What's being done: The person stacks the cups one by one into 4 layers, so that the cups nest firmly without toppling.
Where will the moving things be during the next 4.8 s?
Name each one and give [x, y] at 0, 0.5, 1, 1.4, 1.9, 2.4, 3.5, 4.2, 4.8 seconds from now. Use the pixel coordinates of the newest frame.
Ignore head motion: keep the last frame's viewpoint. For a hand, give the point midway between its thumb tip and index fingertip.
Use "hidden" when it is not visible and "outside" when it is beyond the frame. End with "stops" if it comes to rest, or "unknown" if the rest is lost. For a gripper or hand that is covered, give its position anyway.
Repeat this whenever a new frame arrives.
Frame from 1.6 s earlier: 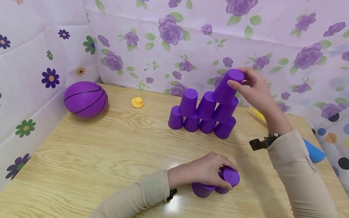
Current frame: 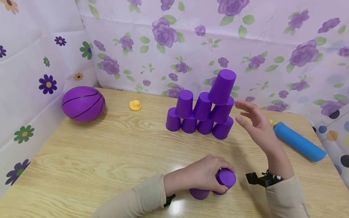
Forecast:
purple plastic cup: [224, 180] [224, 173] [215, 159] [201, 153] [185, 125] [178, 114] [190, 82] [198, 84] [201, 84]
purple plastic cup: [200, 192] [200, 192] [200, 192] [200, 192] [200, 192] [200, 185] stops
left hand: [227, 179] [227, 172] [218, 159] [202, 149] [182, 124] [175, 111] [188, 73] [198, 74] [202, 74]
right hand: [233, 111] [228, 128] [218, 144] [209, 158] [207, 184] [196, 185] stops

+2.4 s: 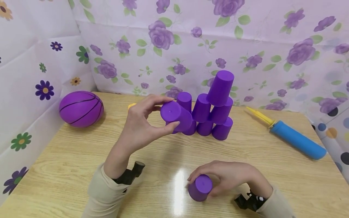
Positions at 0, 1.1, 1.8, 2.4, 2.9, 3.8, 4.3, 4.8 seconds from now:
purple plastic cup: [176, 116] [188, 84] [196, 85] stops
purple plastic cup: [200, 188] [201, 186] [202, 186] [202, 186] [202, 186] [215, 155] [234, 89] [237, 51]
left hand: [173, 113] [185, 74] [196, 75] [199, 75] stops
right hand: [197, 188] [197, 186] [199, 187] [198, 186] [198, 186] [211, 155] [236, 74] [236, 37]

